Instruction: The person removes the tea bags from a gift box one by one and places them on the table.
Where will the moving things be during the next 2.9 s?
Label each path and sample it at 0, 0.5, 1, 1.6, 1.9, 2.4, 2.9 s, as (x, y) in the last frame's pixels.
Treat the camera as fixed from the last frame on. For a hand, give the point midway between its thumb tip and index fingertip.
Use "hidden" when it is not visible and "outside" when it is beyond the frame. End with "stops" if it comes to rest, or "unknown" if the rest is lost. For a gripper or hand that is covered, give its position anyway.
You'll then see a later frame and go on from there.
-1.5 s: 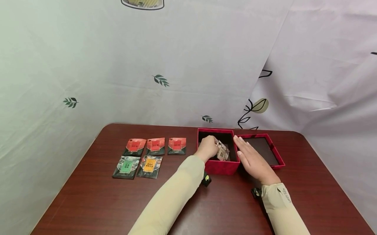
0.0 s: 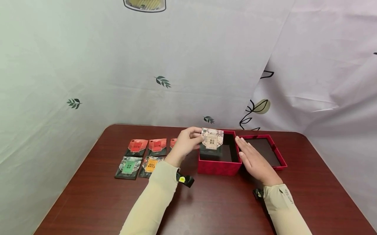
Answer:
beige and black tea bag: (212, 142) (199, 139) (185, 140) (178, 149) (176, 153) (175, 161) hidden
left hand: (202, 135) (187, 133) (173, 135) (167, 144) (165, 148) (164, 155) unknown

